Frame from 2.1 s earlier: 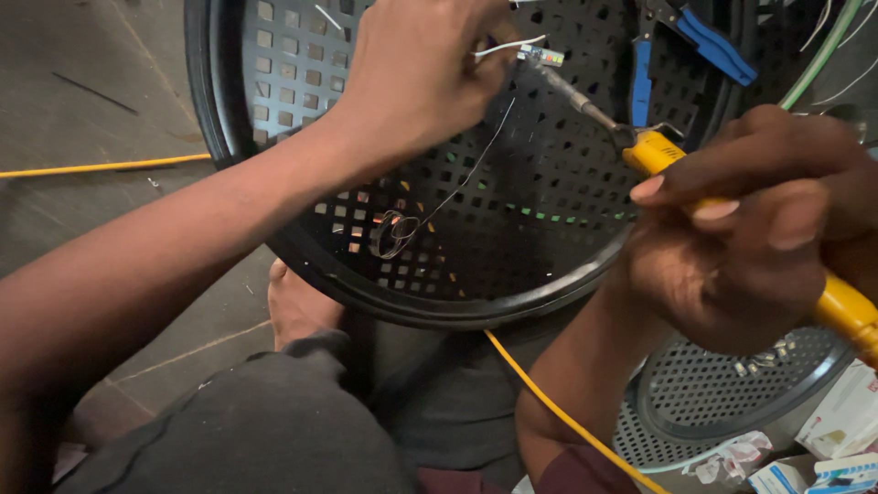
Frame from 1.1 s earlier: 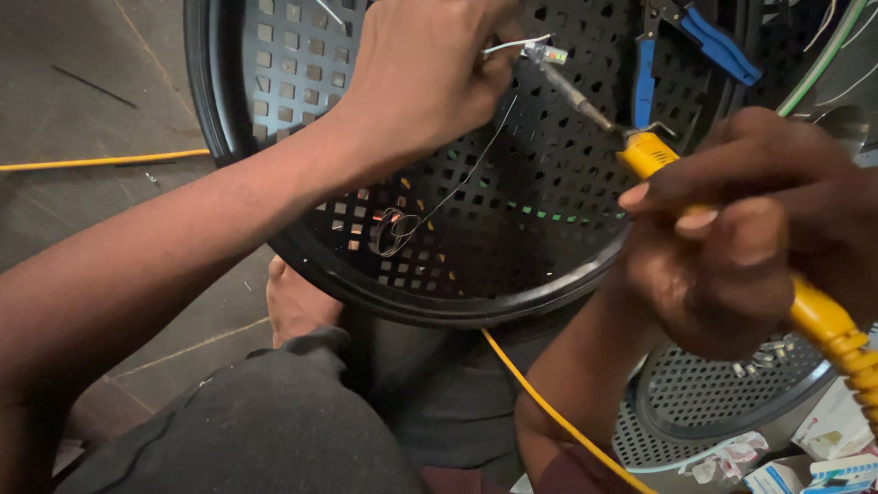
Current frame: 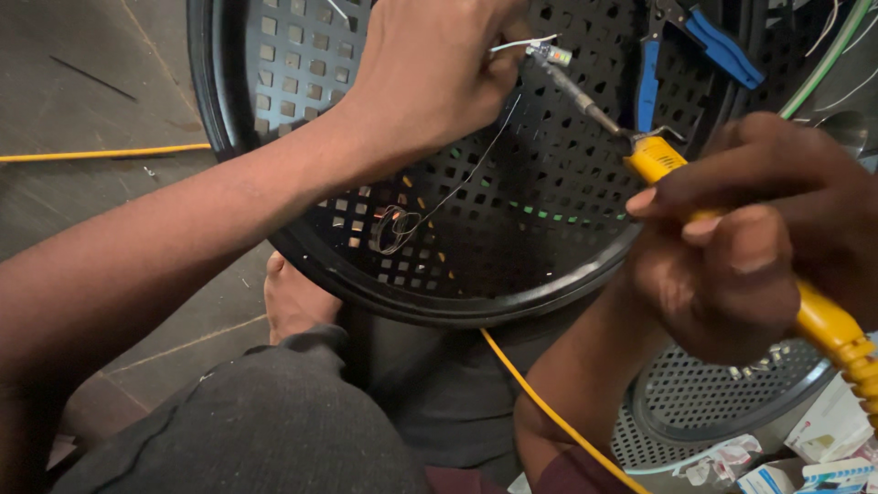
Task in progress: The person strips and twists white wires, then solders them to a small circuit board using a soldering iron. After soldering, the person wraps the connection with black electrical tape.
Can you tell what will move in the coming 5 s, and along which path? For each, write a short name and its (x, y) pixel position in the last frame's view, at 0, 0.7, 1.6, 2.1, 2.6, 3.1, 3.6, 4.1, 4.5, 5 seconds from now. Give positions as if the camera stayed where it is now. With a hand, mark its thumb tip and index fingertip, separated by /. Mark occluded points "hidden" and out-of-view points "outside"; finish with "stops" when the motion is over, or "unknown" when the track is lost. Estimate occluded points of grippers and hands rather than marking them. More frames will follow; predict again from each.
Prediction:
yellow soldering iron: (658, 161) (752, 155) (726, 150) (751, 143) (727, 134) (676, 148) (680, 148) (692, 148) (686, 145) (677, 148)
left hand: (493, 48)/(509, 14) (492, 51)/(509, 23) (489, 53)/(509, 38) (491, 48)/(507, 29) (493, 47)/(510, 17) (492, 56)/(505, 25) (486, 50)/(507, 24) (500, 45)/(510, 22) (484, 44)/(517, 15) (494, 52)/(508, 27)
right hand: (739, 234)/(682, 250) outside/(850, 162) outside/(842, 149) outside/(863, 154) outside/(833, 160) (803, 189)/(763, 194) (798, 203)/(761, 203) (803, 189)/(764, 195) stops

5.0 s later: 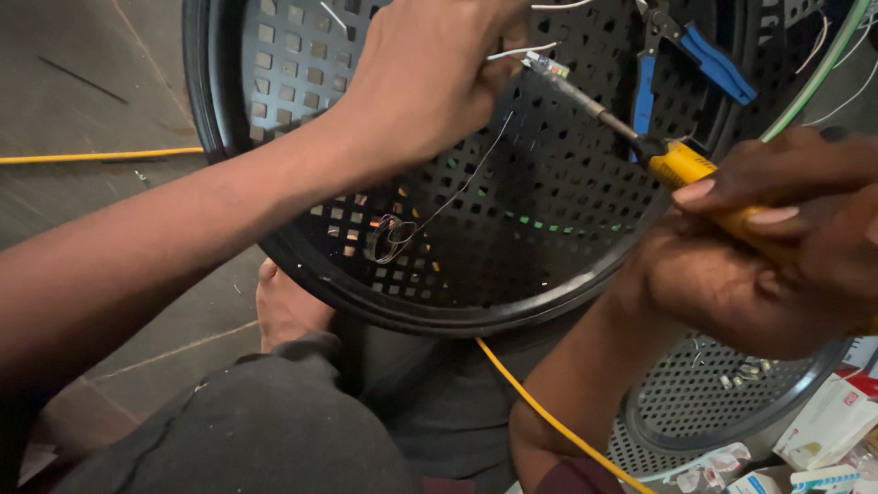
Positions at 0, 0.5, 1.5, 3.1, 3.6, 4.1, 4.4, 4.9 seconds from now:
yellow soldering iron: (682, 165) (718, 187) (686, 180) (757, 195) (762, 189) (716, 170) (685, 161) (670, 159)
small LED circuit board: (550, 67) (549, 66) (549, 65) (544, 60) (541, 58) (539, 56) (529, 57) (529, 59)
white twin wire: (513, 52) (511, 51) (511, 50) (525, 24) hidden hidden hidden hidden
left hand: (498, 62)/(513, 38) (497, 62)/(510, 40) (486, 65)/(509, 46) (517, 42)/(503, 25) unknown
right hand: (807, 210)/(767, 211) (822, 186)/(817, 214) (854, 182)/(790, 192) (864, 236)/(804, 233) (848, 201)/(799, 216) (822, 218)/(788, 220) (820, 232)/(771, 210) (777, 223)/(742, 213)

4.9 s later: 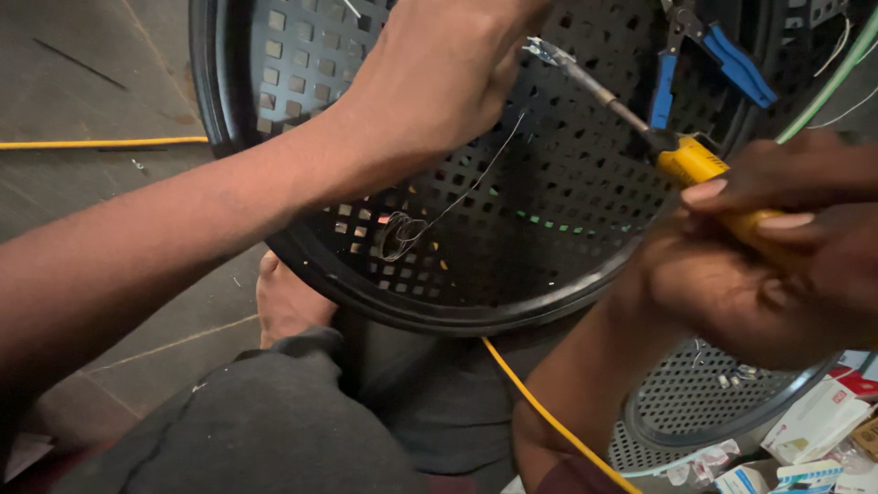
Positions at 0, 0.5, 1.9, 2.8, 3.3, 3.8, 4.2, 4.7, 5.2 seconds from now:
yellow soldering iron: (693, 162) (702, 160) (719, 127) (704, 165) (696, 164) (695, 164) (689, 162) (711, 144) (697, 134)
white twin wire: hidden (534, 36) outside outside outside outside outside stops
left hand: (491, 35)/(530, 15) (488, 35)/(524, 20) (518, 29)/outside (503, 37)/(521, 13) (500, 35)/(524, 9) (509, 32)/(530, 3) (510, 30)/outside (497, 39)/(518, 10) (501, 33)/(513, 13)
right hand: (804, 231)/(767, 219) (810, 237)/(780, 210) outside/(841, 130) outside/(863, 178) outside/(856, 158) outside/(871, 161) outside/(868, 164) outside/(858, 176) outside/(844, 162)

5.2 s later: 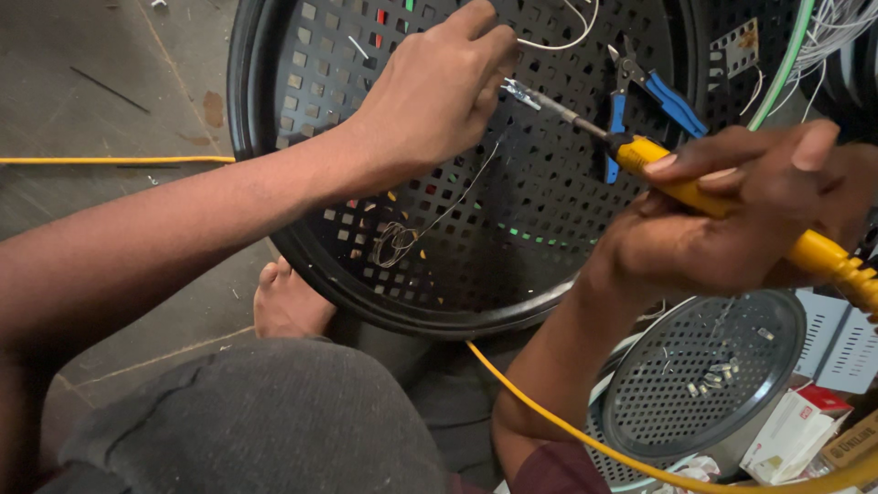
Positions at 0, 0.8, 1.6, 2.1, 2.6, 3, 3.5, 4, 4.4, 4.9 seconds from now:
yellow soldering iron: (641, 156) (623, 163) (624, 160) (625, 161) (636, 161) (658, 165) (670, 170) (676, 172) (675, 171) (684, 176)
right hand: (803, 167)/(747, 177) (742, 163)/(718, 177) (751, 164)/(734, 177) (756, 161)/(726, 170) (770, 190)/(740, 161) (795, 208)/(785, 162) (836, 223)/(769, 202) (837, 234)/(775, 204) (843, 233)/(777, 203) (831, 246)/(768, 220)

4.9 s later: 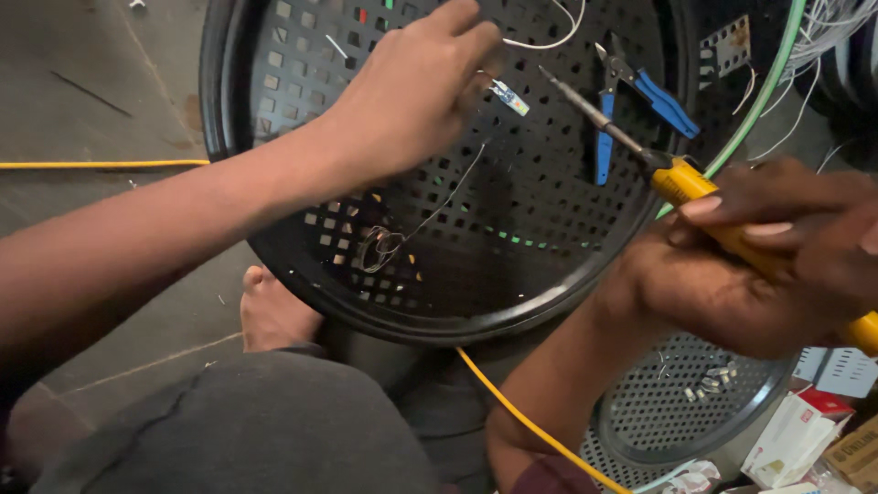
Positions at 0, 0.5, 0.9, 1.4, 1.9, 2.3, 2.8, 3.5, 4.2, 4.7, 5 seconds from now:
yellow soldering iron: (682, 182) (714, 180) (719, 96) (415, 76) (228, 12) (242, 26) (245, 14) (234, 3) stops
small LED circuit board: (510, 99) (531, 137) (531, 137) (531, 137) (531, 137) (531, 137) (531, 137) (528, 94) (448, 161) (408, 149) (432, 165)
white twin wire: (553, 45) (533, 61) (533, 61) (533, 61) (533, 61) (533, 61) (533, 61) (595, 20) (525, 71) (562, 81) (645, 123)
coil of solder wire: (379, 248) (379, 248) (455, 236) (301, 169) (162, 107) (59, 62) stops
left hand: (472, 86)/(480, 65) (462, 133)/(450, 79) (412, 278)/(437, 251) (176, 38)/(153, 6) (95, 73)/(121, 74) (178, 122)/(176, 95) (190, 0)/outside (469, 70)/(485, 47) (445, 178)/(446, 158) (416, 162)/(411, 145) (430, 181)/(433, 162)
right hand: (834, 258)/(769, 229) (844, 277)/(803, 214) (774, 230)/(759, 168) (364, 185)/(359, 167) (171, 96)/(143, 25) (197, 181)/(164, 127) (636, 145)/(677, 121) (527, 114)/(540, 107) (450, 175)/(451, 156) (526, 167)/(518, 148) (519, 179)/(524, 158)

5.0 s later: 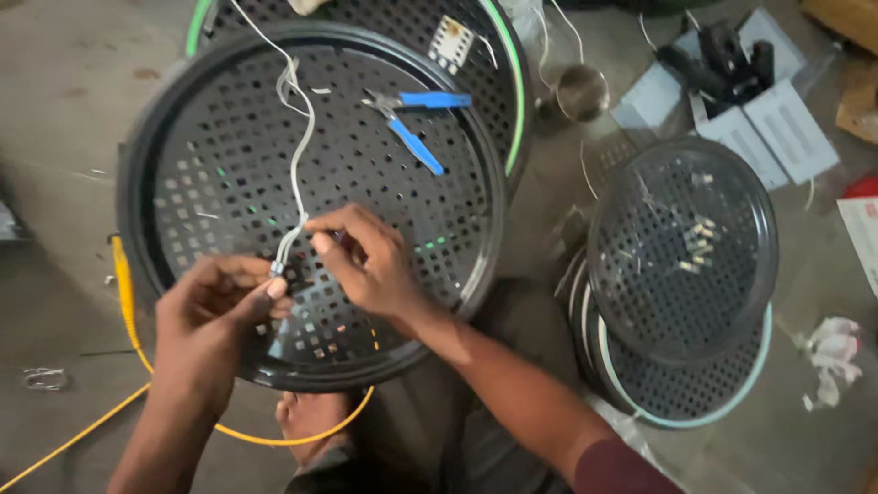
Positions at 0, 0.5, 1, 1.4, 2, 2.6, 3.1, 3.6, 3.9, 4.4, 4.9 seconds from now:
small LED circuit board: (276, 272) (297, 264) (287, 249) (286, 251) (284, 253) (251, 279) (262, 281) (248, 265) (236, 265) (235, 285) (242, 271)
white twin wire: (295, 172) (289, 176) (296, 199) (290, 194) (280, 192) (234, 200) (226, 216) (220, 230) (207, 230) (211, 232) (231, 226)
black electrical tape roll: hidden hidden hidden hidden (90, 301) (256, 245) (438, 413) (359, 351) (324, 324) (268, 277) (266, 276)
left hand: (271, 284)/(270, 270) (285, 270)/(286, 254) (172, 335)/(167, 341) (322, 369)/(320, 351) (140, 330)/(111, 332) (265, 278)/(231, 267) (259, 280)/(269, 270) (252, 276)/(260, 255) (234, 276)/(247, 254) (233, 278)/(245, 264) (235, 278)/(227, 256)
right hand: (320, 240)/(312, 225) (300, 237)/(310, 210) (316, 212)/(326, 193) (312, 215)/(323, 192) (305, 218)/(320, 189) (280, 254)/(274, 256) (377, 387)/(377, 368) (462, 399)/(456, 391) (328, 339)/(340, 334) (281, 288)/(302, 290) (275, 292)/(282, 283)

